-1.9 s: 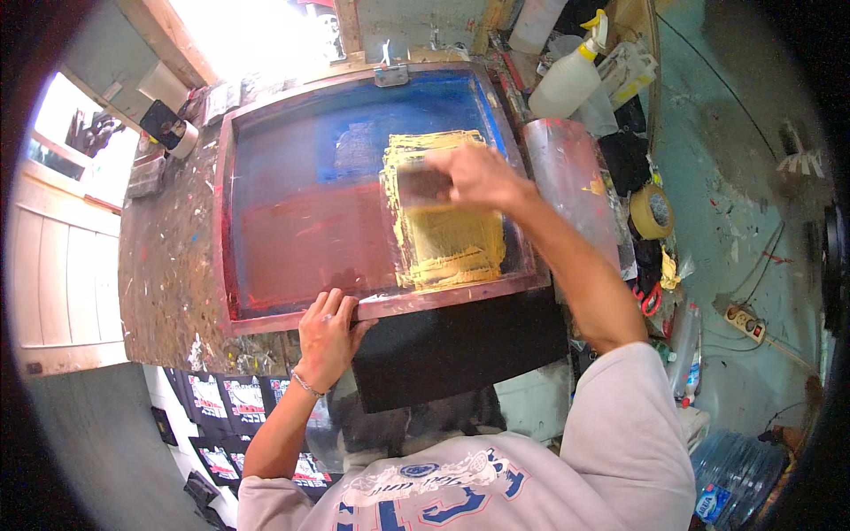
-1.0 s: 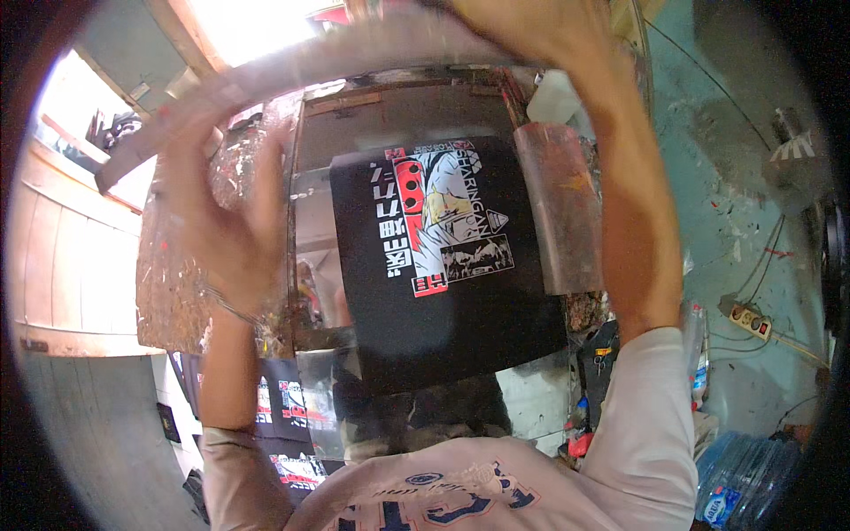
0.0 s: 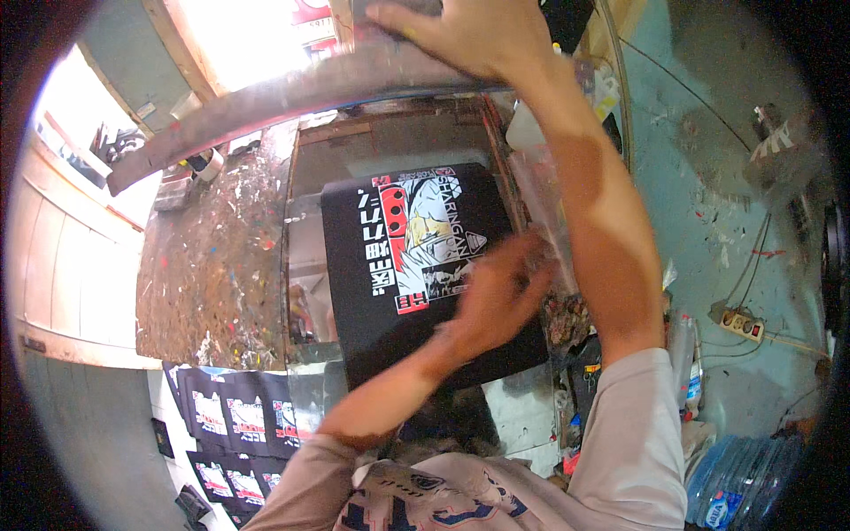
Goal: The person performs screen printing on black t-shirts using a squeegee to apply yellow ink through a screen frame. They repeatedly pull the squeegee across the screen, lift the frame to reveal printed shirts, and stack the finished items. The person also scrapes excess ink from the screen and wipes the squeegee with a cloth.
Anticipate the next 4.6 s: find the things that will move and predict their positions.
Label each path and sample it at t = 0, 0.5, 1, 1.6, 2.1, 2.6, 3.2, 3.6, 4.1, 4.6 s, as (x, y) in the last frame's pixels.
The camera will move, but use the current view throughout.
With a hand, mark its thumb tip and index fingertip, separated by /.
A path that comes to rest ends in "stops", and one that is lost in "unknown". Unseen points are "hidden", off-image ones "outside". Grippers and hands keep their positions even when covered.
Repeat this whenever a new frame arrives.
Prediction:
wooden squeegee: hidden (441, 288) (431, 159) (437, 250) (458, 194) (433, 253) (432, 281) (428, 200) (425, 210) (429, 163)
screen printing frame: (345, 82) (382, 212) (375, 213) (381, 217) (387, 217) (382, 217) (380, 219) (377, 215) (380, 217) (387, 214)
clear plastic film sheet: (547, 219) (543, 202) stops
left hand: (546, 278)/(536, 240) (391, 319)/(372, 300) (397, 323)/(369, 307) (395, 321)/(371, 306) (394, 323)/(368, 307) (396, 319)/(369, 304) (396, 325)/(369, 310) (396, 320)/(370, 305) (395, 323)/(370, 307) (395, 318)/(373, 300)
right hand: (382, 16)/(454, 14) (445, 306)/(453, 285) (441, 160)/(441, 143) (458, 241)/(451, 224) (464, 196)/(473, 177) (453, 256)/(448, 240) (457, 275)/(452, 268) (443, 196)/(439, 190) (442, 211)/(436, 192) (442, 168)/(435, 153)

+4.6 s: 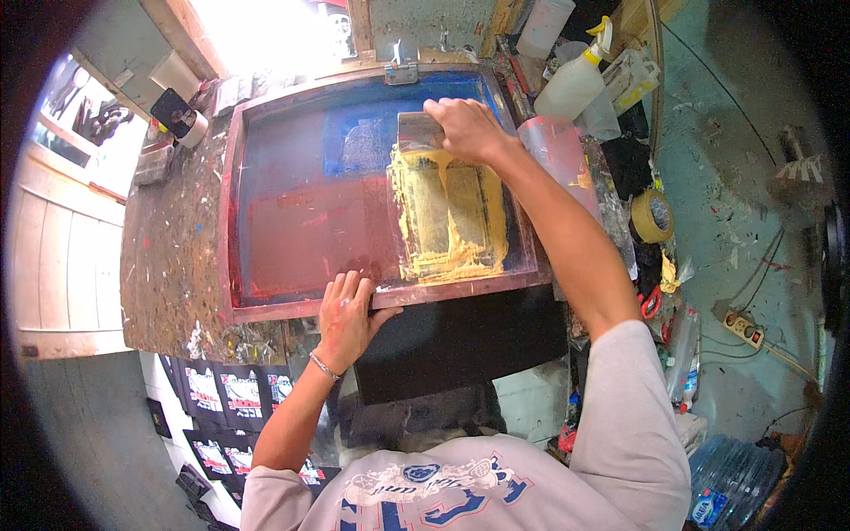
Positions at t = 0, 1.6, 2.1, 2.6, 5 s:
black printed fabric piece: (461, 342) (461, 342) (434, 268) (390, 252) (291, 491)
clear plastic film sheet: (564, 173) (551, 202) (444, 221) stops
left hand: (393, 310)/(367, 292) (576, 275)/(556, 241) (350, 147)/(343, 146) (260, 194)/(256, 190) (270, 530)/(273, 527)

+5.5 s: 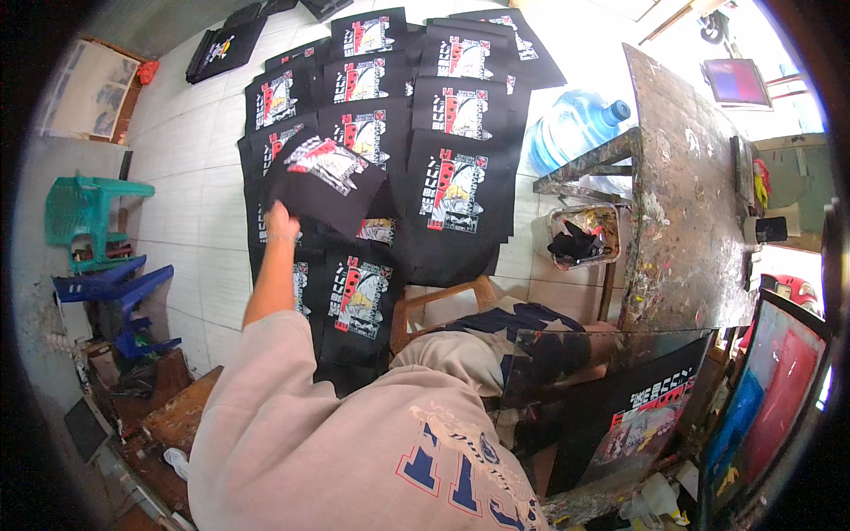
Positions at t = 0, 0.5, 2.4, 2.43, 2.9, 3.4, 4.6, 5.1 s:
wooden squeegee: hidden hidden hidden hidden hidden (704, 491) (671, 429) (649, 429)
screen printing frame: hidden (759, 422) hidden hidden hidden (716, 464) (675, 394) (674, 394)
black printed fabric piece: (325, 179) (360, 205) hidden hidden hidden hidden hidden hidden
black printed fabric piece: (631, 418) (631, 418) (619, 427) (619, 427) (593, 454) stops
clear plastic film sheet: (648, 427) (648, 427) (648, 427) (648, 427) (630, 449) (639, 506) stops
left hand: (275, 196)/(279, 192) (380, 246)/(369, 245) (610, 386)/(656, 373) (610, 385)/(656, 373) (619, 443)/(645, 425) (709, 417)/(748, 418) (616, 400)/(632, 388) (615, 399)/(632, 388)

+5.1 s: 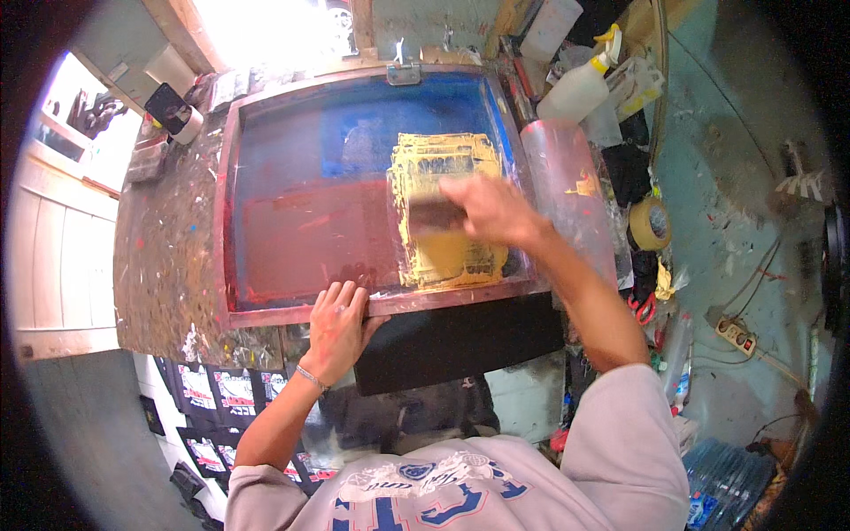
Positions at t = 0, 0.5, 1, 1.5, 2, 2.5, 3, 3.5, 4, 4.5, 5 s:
wooden squeegee: (437, 214) (438, 139) (446, 235) (447, 179) (447, 207) (430, 120) (438, 194) (421, 121) (442, 201) (444, 254) (430, 177)
screen printing frame: (375, 194) (370, 195) (356, 189) (336, 198) (369, 190) (371, 191) (370, 187) (369, 190) (376, 189) stops
left hand: (383, 318)/(363, 300) (385, 316)/(367, 296) (391, 312)/(373, 284) (389, 312)/(372, 286) (389, 313)/(366, 297) (385, 319)/(365, 305) (386, 319)/(365, 304) (380, 323)/(363, 308) (381, 317)/(362, 303) stops
right hand: (459, 215)/(448, 196) (454, 141)/(446, 124) (473, 237)/(456, 218) (467, 183)/(458, 160) (472, 210)/(461, 190) (443, 128)/(438, 108) (467, 195)/(453, 178) (436, 130)/(425, 109) (469, 203)/(453, 184) (477, 250)/(458, 234) (445, 178)/(442, 173)

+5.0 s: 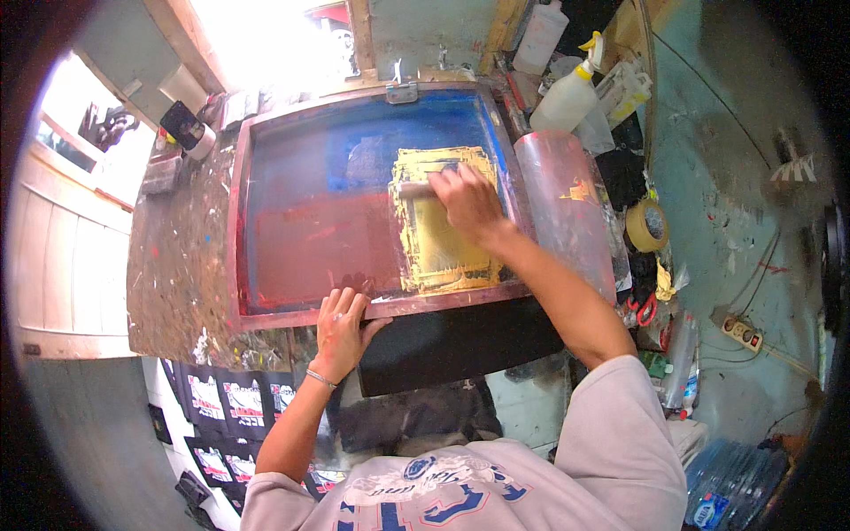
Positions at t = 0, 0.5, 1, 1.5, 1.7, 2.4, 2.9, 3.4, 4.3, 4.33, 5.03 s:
wooden squeegee: (426, 190) (432, 172) (436, 203) (427, 176) (435, 254) (404, 218) (437, 171) (441, 246) (470, 199) (470, 204) (445, 259)
right hand: (441, 190)/(437, 185) (452, 173)/(444, 170) (469, 203)/(446, 184) (446, 180)/(443, 164) (455, 247)/(446, 234) (425, 222)/(406, 200) (451, 177)/(443, 157) (461, 246)/(451, 223) (478, 207)/(476, 182) (477, 214)/(477, 188) (471, 257)/(463, 245)

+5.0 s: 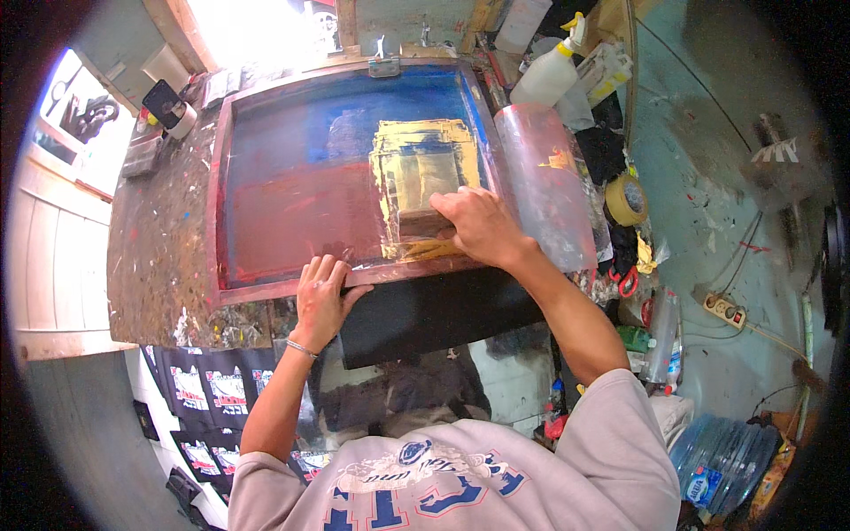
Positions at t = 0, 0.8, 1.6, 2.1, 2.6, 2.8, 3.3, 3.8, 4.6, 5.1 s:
wooden squeegee: (428, 226) (420, 166) (421, 225) (404, 125) (393, 139) (390, 181) (422, 241) (427, 237) (408, 118) (421, 229)
screen printing frame: (356, 178) (352, 173) (357, 172) (353, 174) (350, 178) (348, 175) (328, 177) (352, 173) (356, 174) (362, 174)
right hand: (453, 224)/(446, 212) (443, 165)/(437, 150) (443, 219)/(435, 204) (423, 134)/(421, 116) (409, 149)/(402, 128) (412, 182)/(397, 164) (443, 230)/(439, 223) (453, 237)/(443, 227) (421, 128)/(421, 109) (446, 227)/(432, 207)

